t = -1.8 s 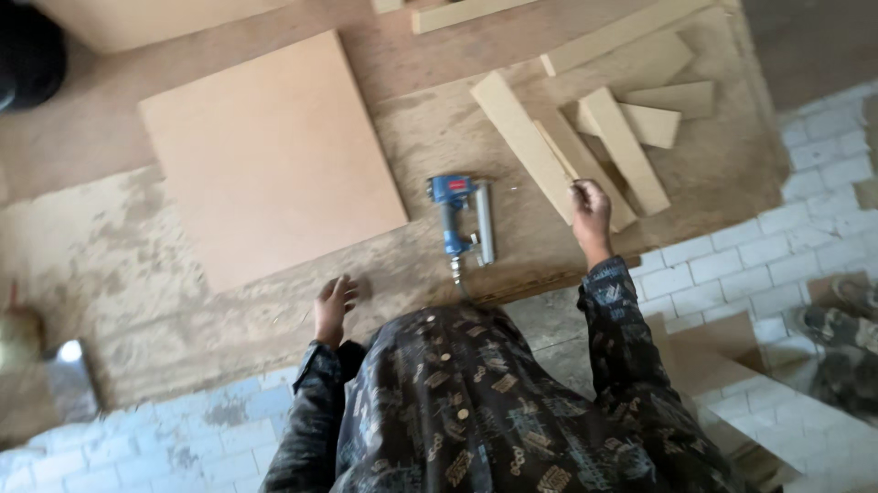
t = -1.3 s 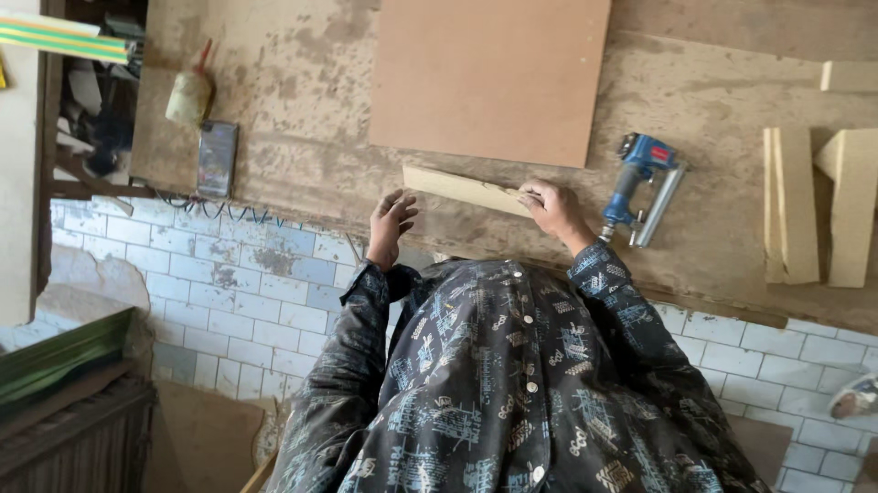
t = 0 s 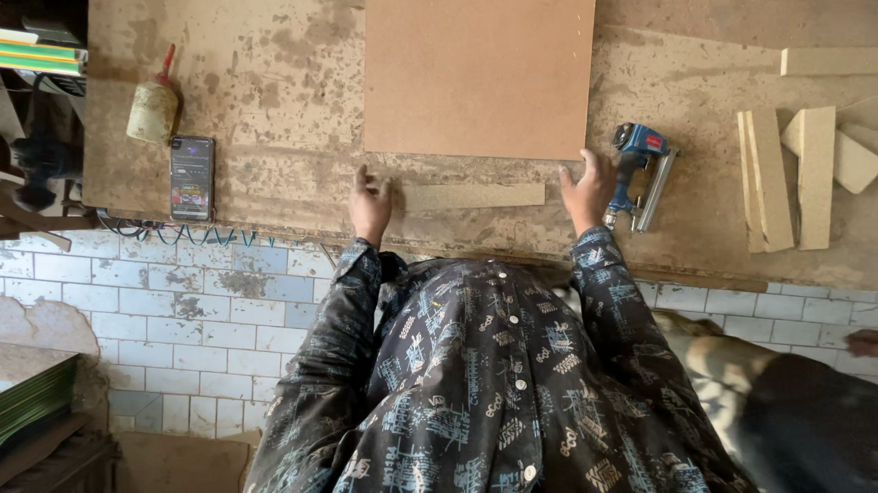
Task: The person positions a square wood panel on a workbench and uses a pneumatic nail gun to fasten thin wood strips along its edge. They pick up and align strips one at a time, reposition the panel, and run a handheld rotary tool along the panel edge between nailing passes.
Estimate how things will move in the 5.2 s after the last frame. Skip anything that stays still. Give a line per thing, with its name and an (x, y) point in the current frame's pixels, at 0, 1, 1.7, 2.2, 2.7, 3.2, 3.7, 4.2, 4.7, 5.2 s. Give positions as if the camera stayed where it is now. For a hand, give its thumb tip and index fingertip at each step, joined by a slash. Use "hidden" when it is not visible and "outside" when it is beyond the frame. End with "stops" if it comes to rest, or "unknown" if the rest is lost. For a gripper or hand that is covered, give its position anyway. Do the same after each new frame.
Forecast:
square wood panel: (477, 71) (472, 108) (473, 107) (470, 100) (474, 100) (473, 99) (463, 81) (432, 85) (451, 56) (467, 47)
blue pneumatic nail gun: (637, 170) (637, 170) (637, 170) (641, 158) (495, 193) (533, 194) (600, 153) (629, 172) stops
thin wood strip: (750, 182) (750, 182) (750, 182) (750, 182) (750, 182) (750, 182) (750, 182) (750, 182) (727, 167) (658, 155)
left hand: (390, 169)/(362, 151) (411, 215)/(361, 179) (409, 207)/(365, 178) (440, 211)/(423, 176) (441, 206)/(435, 184) (445, 205)/(439, 183) (413, 178)/(387, 158) (354, 183)/(351, 200) (490, 173)/(492, 184) (452, 177)/(454, 185)
right hand: (557, 157)/(582, 136) (544, 204)/(569, 172) (544, 196)/(569, 170) (613, 178)/(663, 146) (496, 223)/(511, 218) (531, 216)/(549, 213) (587, 173)/(615, 157) (486, 199)/(519, 166) (717, 209)/(767, 200) (685, 197)/(648, 202)

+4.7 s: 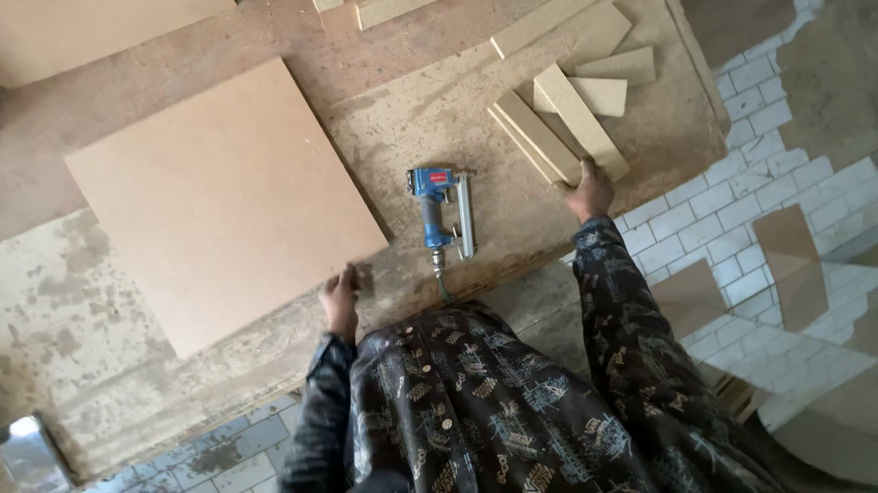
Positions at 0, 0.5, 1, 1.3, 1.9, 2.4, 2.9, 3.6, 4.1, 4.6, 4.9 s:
square wood panel: (226, 205) (234, 192) (234, 192) (242, 202) (273, 221) (284, 224) (258, 215) (279, 221) (294, 233) (288, 239) (278, 223)
blue pneumatic nail gun: (439, 205) (439, 205) (439, 205) (439, 205) (439, 205) (439, 205) (439, 205) (428, 230) (350, 285) (385, 263) (424, 214)
thin wood strip: (527, 147) (466, 170) (324, 296) (337, 287) (346, 299) (352, 297) hidden hidden hidden hidden hidden
left hand: (346, 259)/(356, 267) (313, 286)/(323, 287) (286, 331)/(265, 320) (227, 322)/(188, 324) (270, 337)/(247, 328) (298, 337)/(262, 337) (279, 335)/(246, 345) (284, 332)/(246, 332) (296, 326)/(257, 327) (291, 327)/(250, 328) (261, 323)/(236, 323)
right hand: (552, 175)/(585, 145) (514, 187)/(493, 204) (364, 261)/(356, 246) (380, 223)/(376, 193) (419, 265)/(411, 230) (415, 256)/(421, 234) (398, 265)/(412, 234) (417, 246)/(430, 229) (366, 304)/(375, 288) (395, 281)/(411, 268) (426, 231)/(443, 205)

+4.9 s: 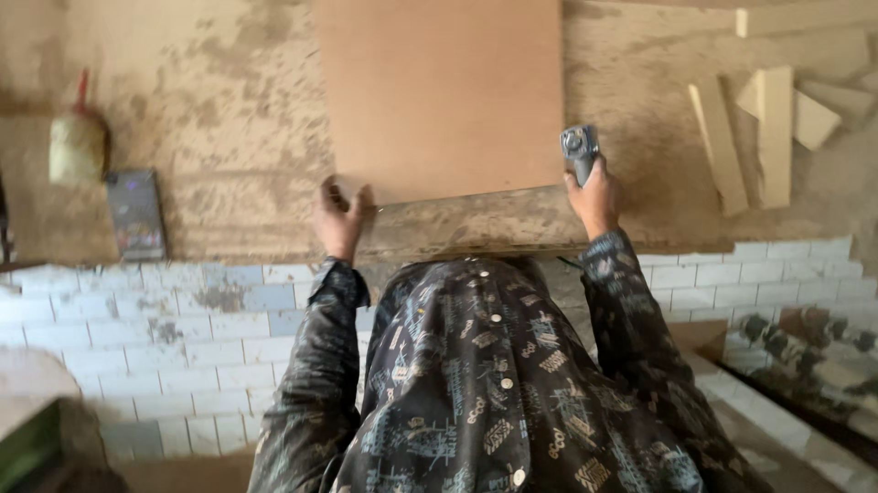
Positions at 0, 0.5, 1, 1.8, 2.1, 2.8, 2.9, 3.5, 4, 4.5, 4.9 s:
square wood panel: (443, 89) (413, 88) (405, 75) (427, 78) (435, 79) (436, 88) (439, 98) (433, 118) (435, 112) (439, 108) (445, 110)
blue pneumatic nail gun: (580, 153) (623, 167) (623, 167) (623, 167) (623, 167) (623, 167) (623, 167) (623, 167) (623, 167) (558, 192) (463, 205)
thin wood strip: (719, 145) (719, 145) (695, 133) (630, 139) (622, 139) (439, 202) (439, 202) (444, 214) hidden hidden hidden
left hand: (365, 186)/(336, 175) (374, 226)/(371, 253) (500, 180)/(508, 189) (393, 210)/(369, 195) (378, 200)/(335, 173) (348, 173)/(329, 159) (339, 169)/(333, 163) (372, 221)/(324, 198) (367, 224)/(322, 202) (372, 222)/(328, 200) (376, 220)/(331, 200)
right hand: (561, 173)/(592, 154) (499, 186)/(535, 142) (687, 178)/(731, 158) (603, 147)/(636, 106) (591, 148)/(626, 114) (506, 195)/(546, 139) (510, 187)/(545, 131) (514, 207)/(537, 182) (558, 179)/(596, 162) (544, 199)/(559, 197) (465, 227)/(477, 216)

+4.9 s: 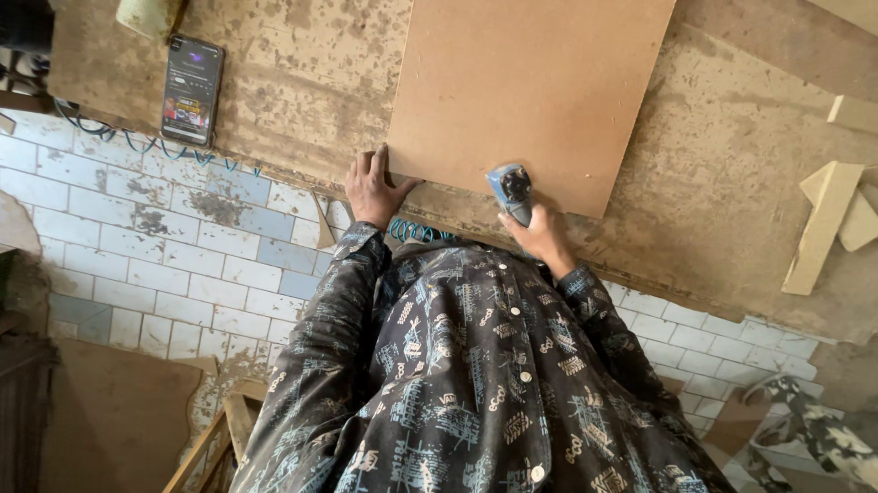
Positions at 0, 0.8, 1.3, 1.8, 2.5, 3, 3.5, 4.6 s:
square wood panel: (525, 96) (511, 71) (514, 69) (639, 145) outside outside stops
square wood panel: hidden hidden outside outside outside hidden hidden (483, 41)
blue pneumatic nail gun: (512, 193) (656, 184) (670, 214) stops
thin wood strip: (822, 229) (822, 229) (822, 229) (822, 229) (822, 229) (822, 229) (808, 227) (483, 163)
left hand: (419, 181)/(383, 146) (404, 169)/(375, 146) (407, 149)/(408, 152) (543, 204)/(539, 217) outside unknown
right hand: (502, 216)/(516, 209) (625, 197)/(661, 184) (558, 172)/(534, 164) (743, 200)/(728, 191) outside (693, 269)/(706, 269) (752, 265)/(805, 274) (515, 196)/(529, 171)

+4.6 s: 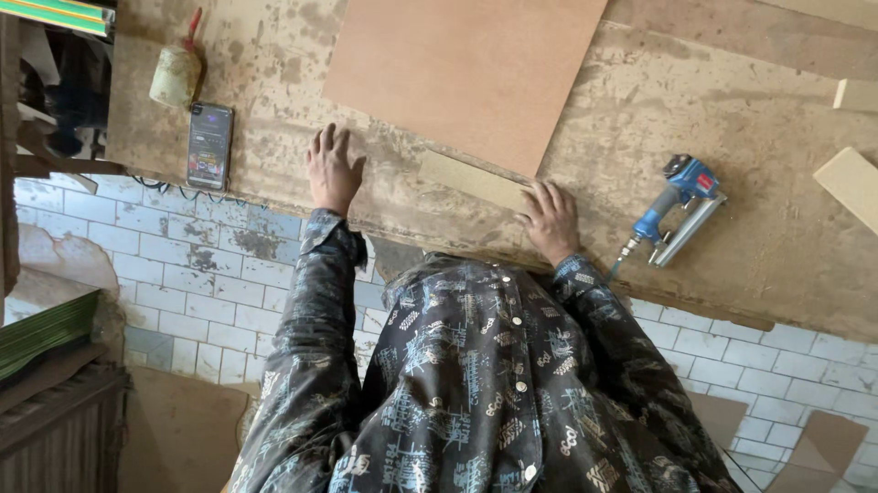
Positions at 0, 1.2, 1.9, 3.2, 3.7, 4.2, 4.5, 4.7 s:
square wood panel: (464, 68) (485, 81) (494, 82) (507, 72) (509, 73) (507, 66) (512, 47) (511, 45)
blue pneumatic nail gun: (680, 203) (680, 203) (680, 203) (655, 195) (502, 173) (540, 178) (641, 173) (667, 202)
left hand: (366, 155)/(349, 123) (380, 124)/(366, 88) (409, 155)/(386, 131) (442, 180)/(443, 154) (453, 185)/(457, 161) (452, 182)/(456, 158) (416, 121)/(394, 98) (406, 81)/(384, 77)
right hand: (512, 211)/(524, 185) (532, 180)/(565, 155) (542, 187)/(568, 170) (624, 191)/(654, 192) (494, 198)/(513, 198) (528, 194)/(545, 185) (610, 184)/(652, 171) (599, 190)/(631, 182)

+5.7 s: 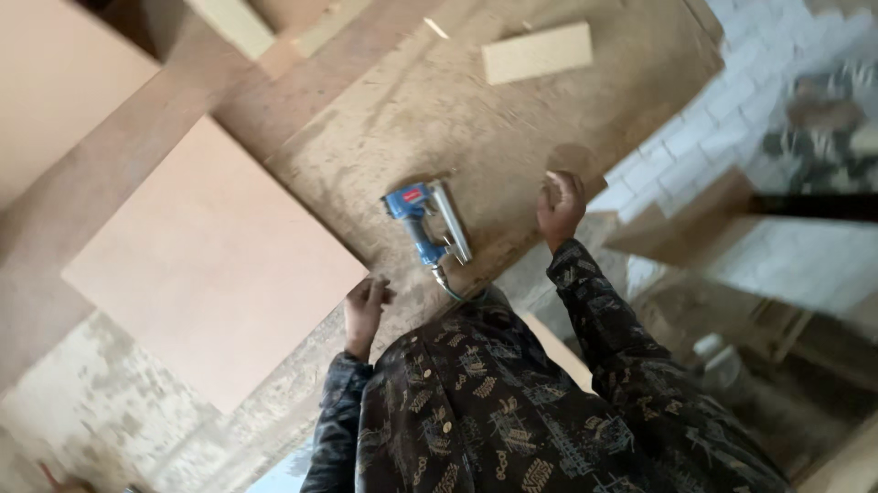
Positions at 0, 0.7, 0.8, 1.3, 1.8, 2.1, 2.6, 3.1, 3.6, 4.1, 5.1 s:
square wood panel: (213, 260) (219, 278) (219, 278) (219, 278) (219, 278) (219, 278) (219, 278) (219, 278) (219, 278) (219, 278) (269, 278)
bundle of wood strips: hidden hidden hidden (531, 165) (530, 165) (567, 185) (637, 126) (517, 113) (511, 138) stops
thin wood strip: hidden hidden hidden hidden hidden hidden hidden hidden (372, 243) (313, 348) (321, 340)
left hand: (382, 276)/(389, 282) (547, 222)/(548, 191) (571, 212)/(568, 171) unknown
right hand: (542, 183)/(545, 168) (551, 277)/(566, 274) (556, 243)/(575, 237) (539, 175)/(563, 170) (544, 183)/(547, 177) (579, 199)/(577, 198) (634, 196)/(694, 169) (538, 136)/(569, 114) (448, 248)/(439, 227) (349, 313)/(333, 286) (374, 295)/(369, 274)

